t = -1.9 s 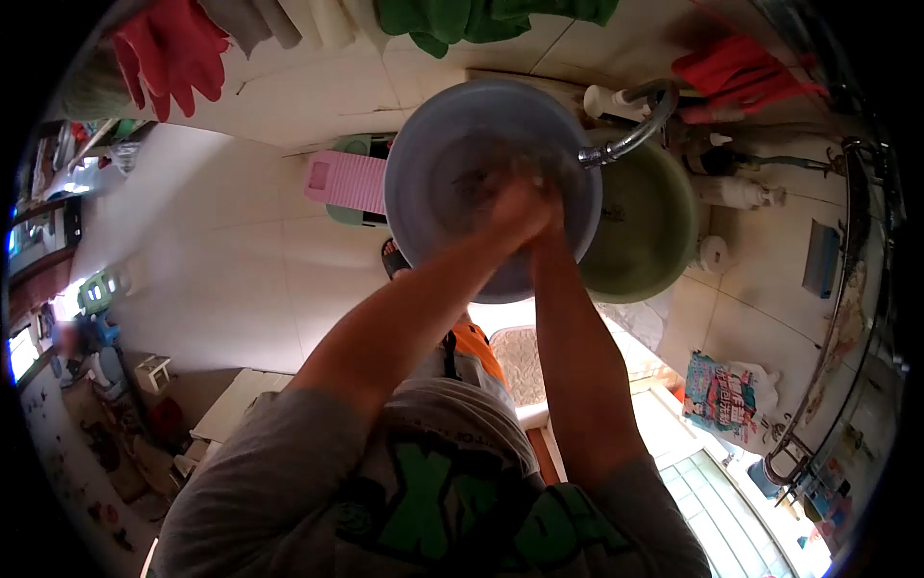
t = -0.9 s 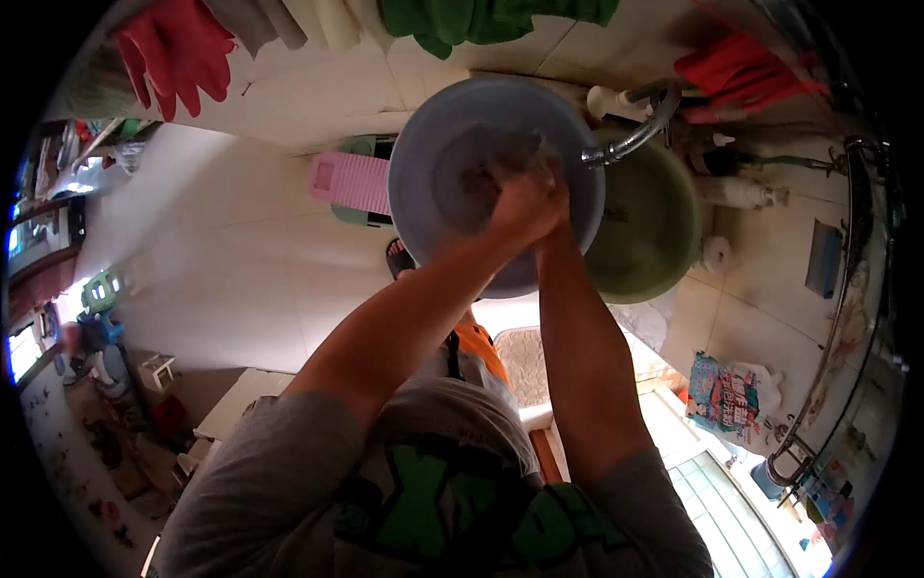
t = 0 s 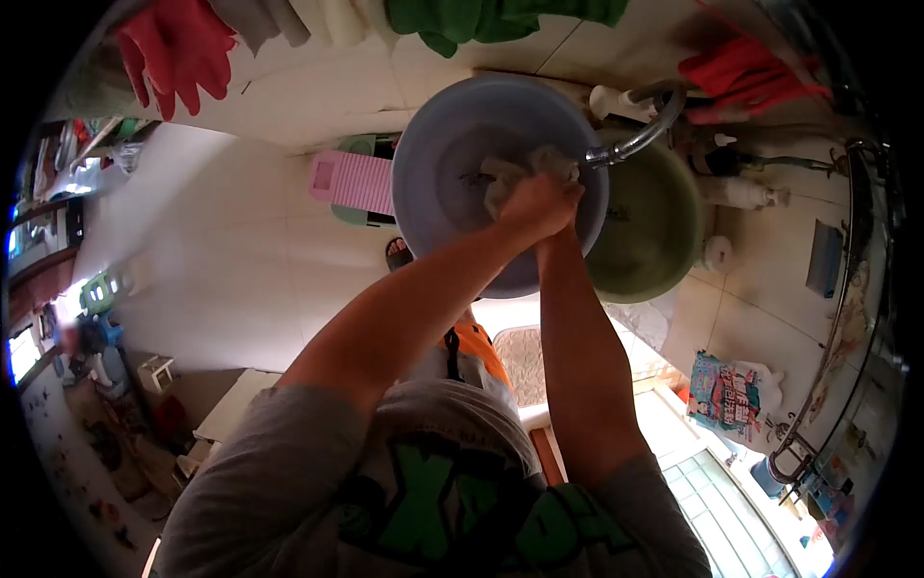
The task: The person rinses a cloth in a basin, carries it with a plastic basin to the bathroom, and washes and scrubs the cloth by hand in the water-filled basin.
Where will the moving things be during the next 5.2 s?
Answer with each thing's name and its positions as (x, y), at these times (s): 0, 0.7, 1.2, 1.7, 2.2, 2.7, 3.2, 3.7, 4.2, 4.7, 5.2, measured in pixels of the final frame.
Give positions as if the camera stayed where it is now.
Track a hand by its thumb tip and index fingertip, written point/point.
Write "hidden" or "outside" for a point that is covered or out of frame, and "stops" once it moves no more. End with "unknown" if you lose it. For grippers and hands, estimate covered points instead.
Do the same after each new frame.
pale wet cloth: (528, 171) (519, 183) (530, 185) (524, 165) (519, 171) (523, 161) (525, 170) (549, 167) (537, 168) (552, 176) (556, 166)
left hand: (547, 184)/(546, 174) (520, 159)/(514, 144) (521, 160)/(515, 147) (529, 158)/(519, 143) (532, 164)/(525, 152) (539, 180)/(530, 172) (546, 192)/(543, 174) (561, 180)/(549, 173) (555, 183)/(536, 161) (545, 191)/(538, 180) (540, 168)/(527, 158)
right hand: (551, 175)/(530, 162) (536, 196)/(524, 185) (543, 186)/(519, 172) (547, 185)/(517, 176) (553, 181)/(536, 170) (545, 185)/(522, 176) (553, 177)/(524, 168) (549, 171)/(531, 158) (534, 176)/(513, 164) (540, 168)/(514, 159) (543, 169)/(520, 158)

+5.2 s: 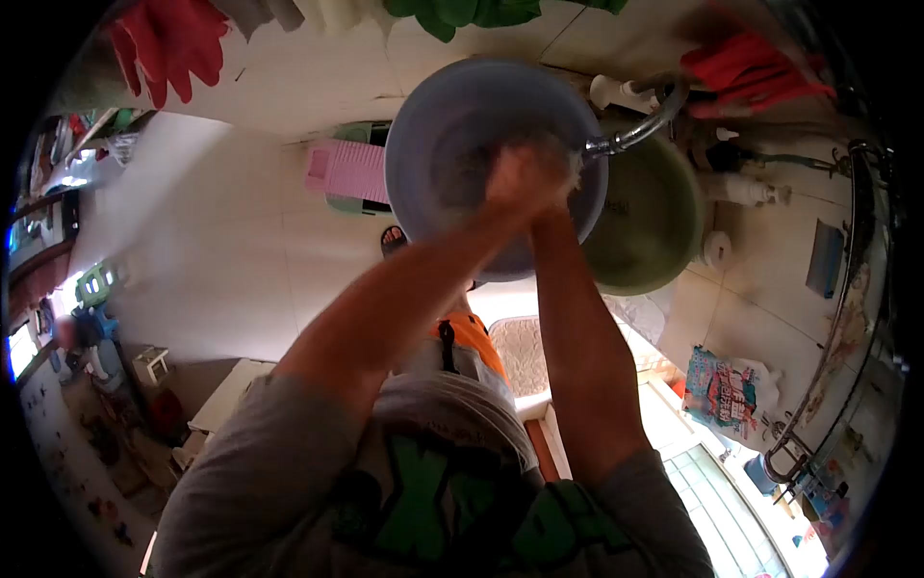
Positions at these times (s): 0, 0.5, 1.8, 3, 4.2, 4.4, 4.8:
pale wet cloth: (554, 156) (538, 150) (546, 160) (514, 151) (536, 178) (529, 168) (530, 180)
left hand: (538, 157)/(526, 147) (542, 152)/(534, 146) (547, 154)/(526, 151) (527, 155)/(513, 130) (537, 148)/(534, 147) (541, 148)/(528, 135) (533, 146)/(518, 126)
right hand: (541, 158)/(518, 147) (546, 172)/(540, 153) (514, 185)/(520, 163) (542, 174)/(517, 161) (554, 164)/(528, 152) (553, 165)/(530, 154) (560, 182)/(532, 172)

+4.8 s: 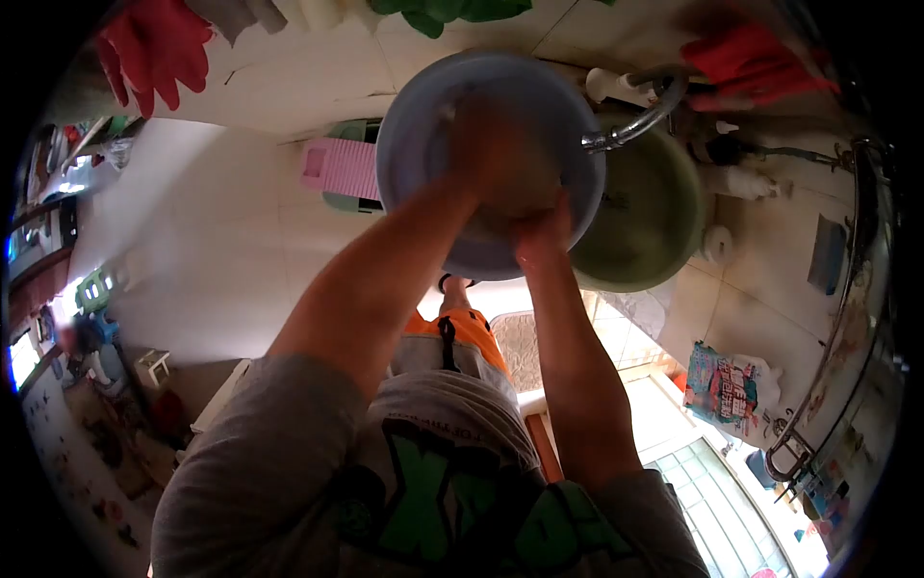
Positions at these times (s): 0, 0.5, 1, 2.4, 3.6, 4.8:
pale wet cloth: (525, 176) (526, 171) (501, 187) (536, 152) (517, 177) (538, 161)
left hand: (528, 141)/(512, 121) (522, 143)/(505, 132) (492, 143)/(480, 116) (536, 154)/(529, 132) (531, 146)/(527, 129) (551, 179)/(546, 158)
right hand: (556, 178)/(527, 168) (540, 171)/(519, 160) (532, 168)/(535, 154) (543, 160)/(523, 146) (541, 154)/(521, 140) (542, 164)/(514, 154)

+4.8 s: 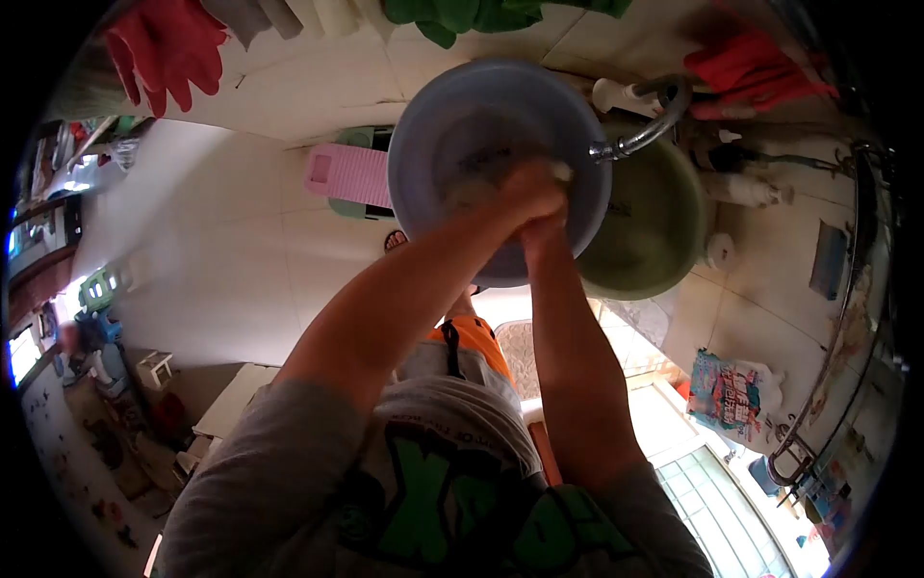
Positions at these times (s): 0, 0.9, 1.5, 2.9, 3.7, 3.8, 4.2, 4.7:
pale wet cloth: (546, 171) (542, 167) (559, 158) (542, 144) (542, 157) (536, 150) (548, 158) (535, 143)
left hand: (558, 188)/(553, 167) (556, 164)/(540, 154) (562, 170)/(537, 146) (550, 156)/(529, 147) (548, 169)/(529, 153) (537, 149)/(520, 139) (551, 161)/(535, 149) (547, 146)/(527, 138)
right hand: (550, 173)/(522, 163) (554, 161)/(526, 145) (554, 163)/(528, 148) (529, 183)/(530, 159) (542, 166)/(517, 151) stops

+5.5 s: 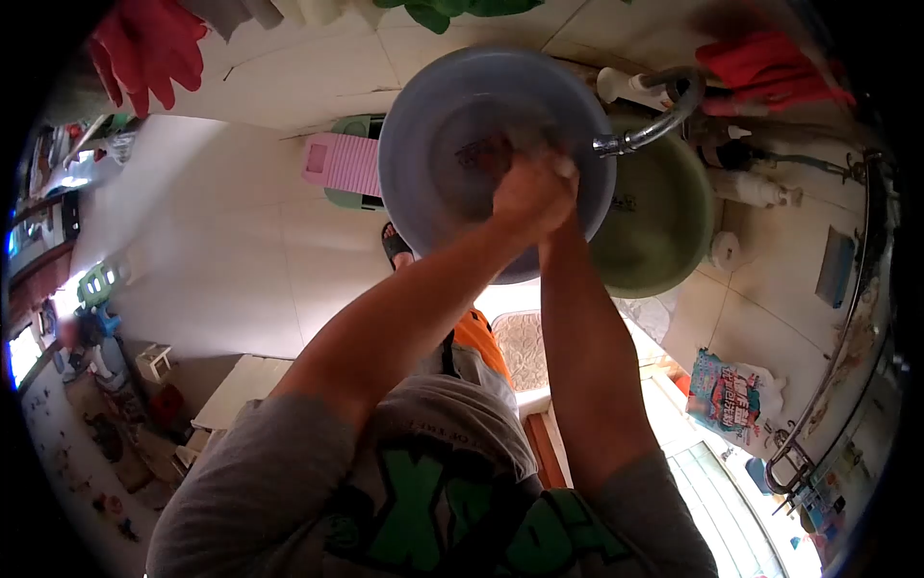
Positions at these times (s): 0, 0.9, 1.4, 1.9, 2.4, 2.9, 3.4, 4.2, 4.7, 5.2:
pale wet cloth: (546, 152) (548, 144) (549, 148) (542, 150) (555, 141) (549, 136) (537, 170) (544, 153) (559, 136) (531, 181)
left hand: (563, 161)/(547, 153) (557, 159)/(545, 147) (545, 157)/(532, 136) (556, 158)/(544, 145) (546, 157)/(534, 143) (544, 156)/(531, 132) (539, 134)/(529, 115) (556, 151)/(546, 121) (539, 140)/(524, 123) (538, 131)/(522, 125)
right hand: (542, 154)/(515, 139) (555, 157)/(529, 142) (552, 153)/(530, 137) (555, 143)/(526, 129) (556, 156)/(532, 136) (552, 157)/(528, 143) (564, 173)/(534, 157) (551, 153)/(521, 145) (564, 158)/(530, 140) (560, 173)/(535, 156)

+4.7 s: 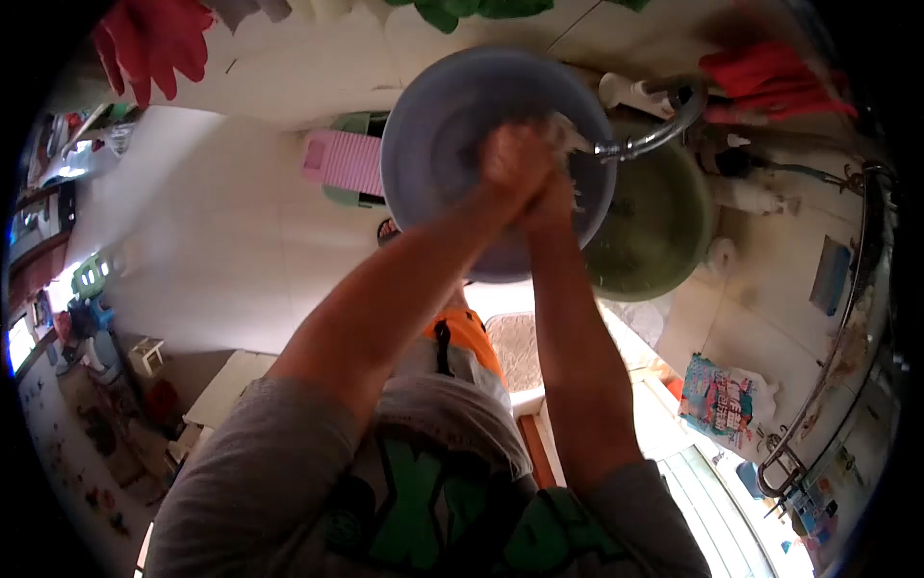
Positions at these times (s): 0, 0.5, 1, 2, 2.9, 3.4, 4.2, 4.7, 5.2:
pale wet cloth: (560, 139) (530, 183) (533, 169) (531, 179) (529, 193) (530, 171) (537, 163) (525, 154) (501, 188)
left hand: (540, 142)/(525, 125) (539, 133)/(523, 127) (521, 132)/(512, 119) (524, 127)/(516, 110) (540, 132)/(530, 102) (531, 135)/(524, 119) (506, 186)/(506, 152) (541, 138)/(543, 122) (520, 137)/(551, 175)
right hand: (564, 161)/(530, 142) (560, 176)/(535, 158) (558, 173)/(536, 153) (561, 173)/(530, 158) (556, 183)/(534, 166) (556, 171)/(532, 154) (559, 172)/(564, 153) (533, 158)/(510, 137) (489, 202)/(524, 135)

